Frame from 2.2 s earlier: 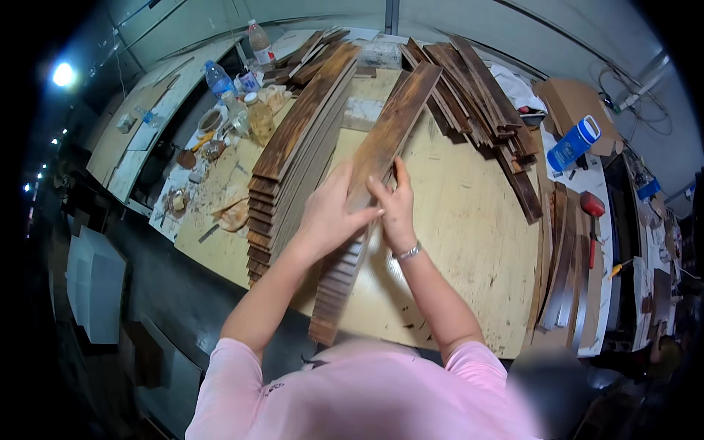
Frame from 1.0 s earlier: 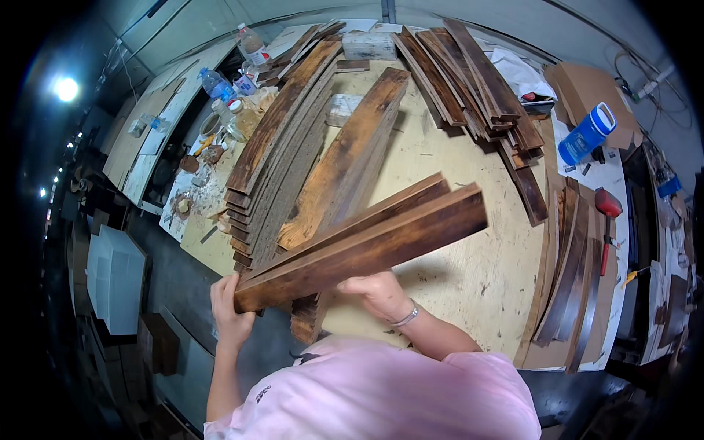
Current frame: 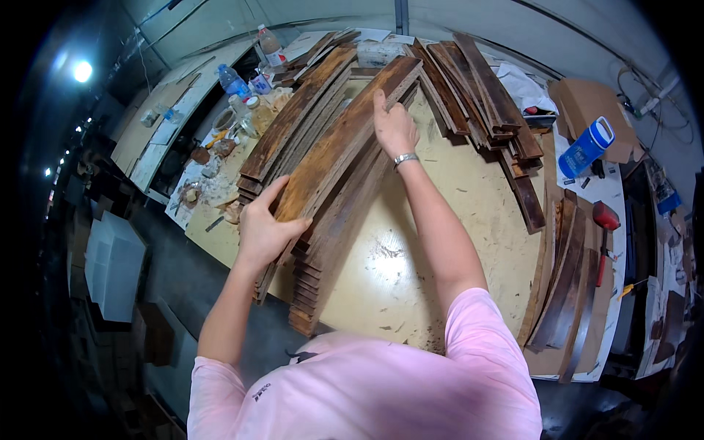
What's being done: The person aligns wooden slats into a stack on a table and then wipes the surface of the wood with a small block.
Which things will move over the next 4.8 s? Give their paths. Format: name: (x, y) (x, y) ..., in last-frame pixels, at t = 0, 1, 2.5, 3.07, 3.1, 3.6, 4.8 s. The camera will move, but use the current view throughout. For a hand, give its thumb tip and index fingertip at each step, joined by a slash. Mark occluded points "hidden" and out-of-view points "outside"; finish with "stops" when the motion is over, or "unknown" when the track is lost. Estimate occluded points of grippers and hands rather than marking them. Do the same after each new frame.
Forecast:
stack of dark wooden slats: (343, 187) (332, 217) (322, 249) (309, 257) (310, 258) (330, 248) (341, 256)
left hand: (305, 221)/(287, 180) (268, 216)/(291, 220) (278, 223)/(301, 218) (295, 251)/(315, 235) (294, 250)/(316, 235) (312, 257)/(334, 259) (319, 309)/(336, 313)
right hand: (374, 93)/(391, 113) (366, 210)/(371, 202) (363, 235)/(381, 219) (328, 215)/(344, 195) (329, 215)/(344, 196) (331, 214)/(347, 194) (337, 233)/(349, 203)

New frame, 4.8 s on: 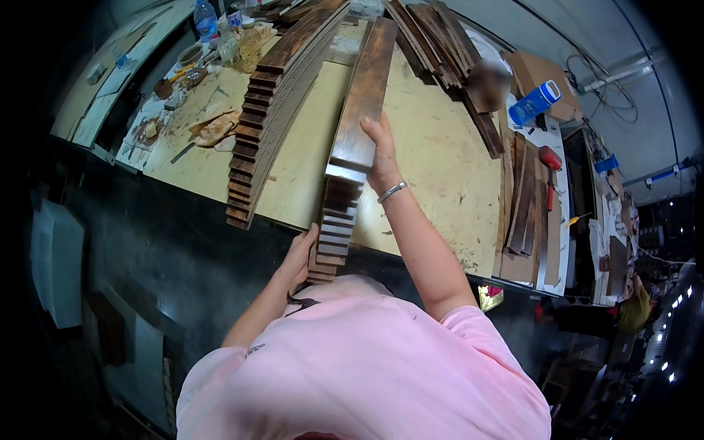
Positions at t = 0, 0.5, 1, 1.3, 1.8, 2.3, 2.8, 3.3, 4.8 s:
stack of dark wooden slats: (352, 154) (376, 162) (390, 173) (387, 180) (396, 180) (387, 164) (388, 158) (390, 152) (377, 145)
left hand: (315, 224)/(329, 231) (339, 236)/(328, 229) (333, 230)/(323, 217) (342, 209)/(328, 194) (355, 211)/(342, 185) (331, 166)/(332, 144) (349, 138)/(328, 120) (385, 121)/(362, 115) (226, 121)/(233, 126)
right hand: (365, 120)/(367, 102) (413, 148)/(398, 144) (438, 192)/(426, 182) (445, 208)/(432, 199) (445, 226)/(430, 213) (390, 227)/(389, 207) (347, 233)/(355, 247) (407, 199)/(397, 160) (317, 56)/(316, 75)

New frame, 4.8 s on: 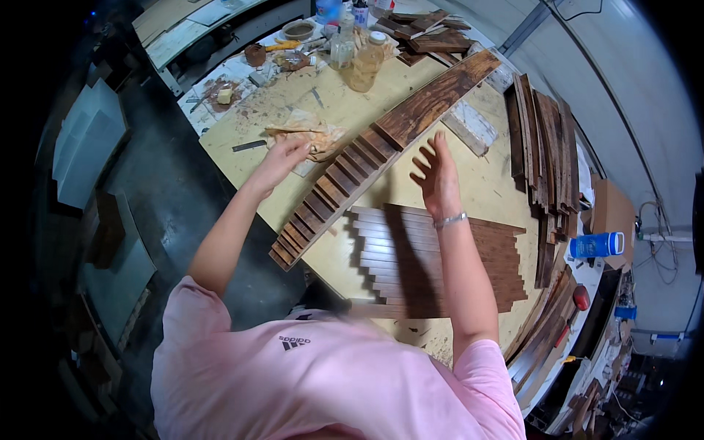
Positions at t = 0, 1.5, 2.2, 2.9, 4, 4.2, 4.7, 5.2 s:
stack of dark wooden slats: (380, 148) (403, 160) (401, 173) (398, 175) (429, 178) (436, 176) (444, 174) (447, 180)
left hand: (309, 145)/(313, 150) (304, 194)/(303, 212) (313, 179)/(298, 180) (350, 149)/(343, 123) (405, 194)/(404, 150) (418, 190)/(416, 153) (447, 185)/(441, 152) (445, 199)/(440, 160)
right hand: (438, 133)/(424, 140) (430, 144)/(415, 138) (419, 196)/(410, 184) (418, 206)/(404, 193) (401, 197)/(394, 178) (411, 191)/(407, 173) (446, 186)/(434, 175) (440, 209)/(428, 236)

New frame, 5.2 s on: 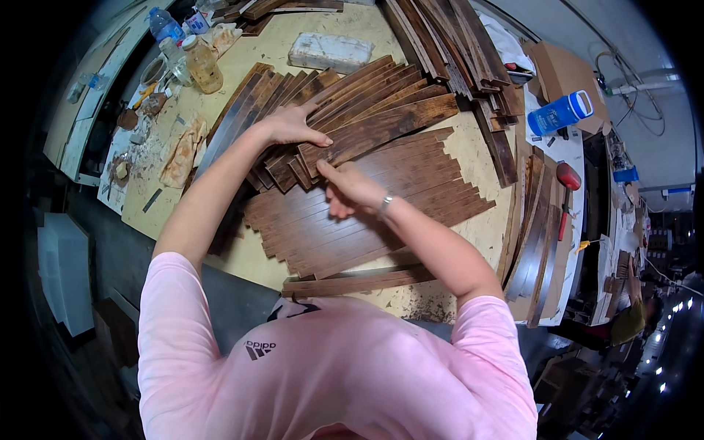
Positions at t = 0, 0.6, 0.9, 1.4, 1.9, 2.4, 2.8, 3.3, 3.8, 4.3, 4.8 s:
stack of dark wooden slats: (368, 214) (363, 221) (366, 232) (361, 237) stops
stack of dark wooden slats: (324, 123) (332, 127) (332, 126) (344, 125) (346, 132) (352, 133) (382, 136) (375, 132) (368, 131) (363, 120) (368, 143)
left hand: (325, 145)/(313, 107) (322, 152)/(312, 106) (333, 146)/(304, 106) (321, 150)/(304, 115) (318, 150)/(301, 119) (314, 157)/(299, 128) (334, 157)/(332, 119) (350, 139)/(339, 117) (373, 139)/(367, 132) (402, 189)/(386, 161) (291, 150)/(283, 130)
right hand: (319, 159)/(329, 192) (409, 153)/(415, 148) (409, 160)/(419, 144) (404, 149)/(387, 113) (414, 156)/(379, 112) (409, 157)/(384, 123) (406, 159)/(397, 134) (400, 149)/(393, 123) (396, 147)/(360, 104) (399, 143)/(362, 99) (385, 169)/(358, 119)

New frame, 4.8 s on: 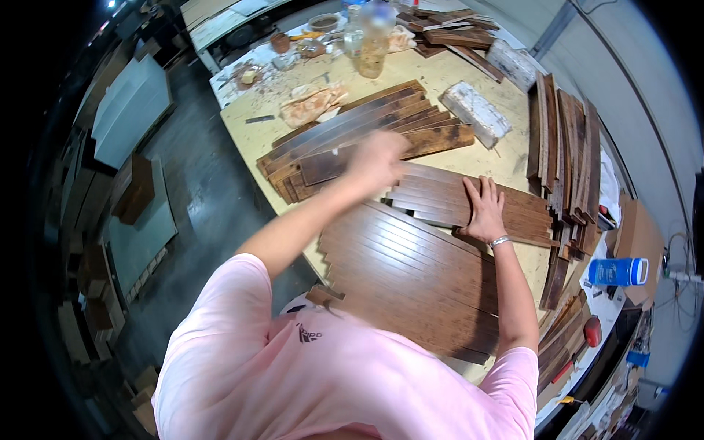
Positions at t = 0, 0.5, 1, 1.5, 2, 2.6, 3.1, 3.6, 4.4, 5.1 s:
stack of dark wooden slats: (462, 203) (462, 205) (462, 203) (465, 208) (458, 198) (460, 192) (457, 198) (462, 189) stops
stained orange-white rag: (312, 103) (312, 103) (312, 103) (312, 103) (312, 103) (312, 103) (312, 103) (312, 103) (312, 103) (370, 83)
left hand: (405, 168)/(408, 147) (367, 170)/(353, 132) (365, 165)/(362, 131) (406, 141)/(423, 118) (473, 182)/(478, 150) (348, 145)/(336, 110) (354, 112)/(362, 83) (448, 148)/(455, 132) (353, 78)/(355, 75) (345, 54)/(345, 53)
right hand: (461, 233)/(466, 179) (460, 232)/(464, 178) (460, 227)/(462, 178) (448, 225)/(458, 180) (489, 167)/(503, 153) (477, 169)/(494, 163) (475, 174)/(494, 165) (482, 171)/(507, 156) (482, 172)/(500, 161) (483, 173)/(500, 161)

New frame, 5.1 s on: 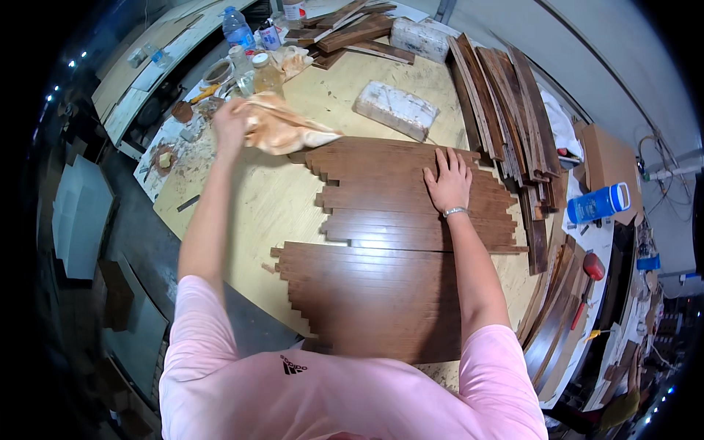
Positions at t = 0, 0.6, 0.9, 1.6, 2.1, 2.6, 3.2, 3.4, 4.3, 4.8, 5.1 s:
stack of dark wooden slats: (407, 196) (415, 197) (423, 202) (417, 194) (389, 183) (375, 162) (387, 128) (383, 125) (378, 122) stops
stained orange-white rag: (280, 124) (231, 149) stops
pair of brown wooden slats: hidden hidden hidden hidden hidden hidden (365, 169) (365, 169) (352, 176) (367, 174) (371, 151)
left hand: (246, 104)/(246, 101) (347, 137)/(342, 125) (409, 141)/(399, 135) (418, 160)/(407, 147) (349, 131)/(347, 109) (308, 128)/(295, 115) (327, 92)/(318, 77) (320, 90)/(309, 75) (279, 153)/(264, 138) (292, 154)/(285, 135) (300, 130)/(297, 108)
right hand: (428, 170)/(442, 150) (511, 214)/(522, 212) (519, 216)/(510, 209) (497, 217)/(499, 202) (498, 189)/(497, 188) (464, 162)/(472, 153) (465, 143)/(476, 139) (468, 140)/(472, 139) (439, 201)/(448, 184) (446, 190)/(460, 177) (453, 182)/(467, 167)

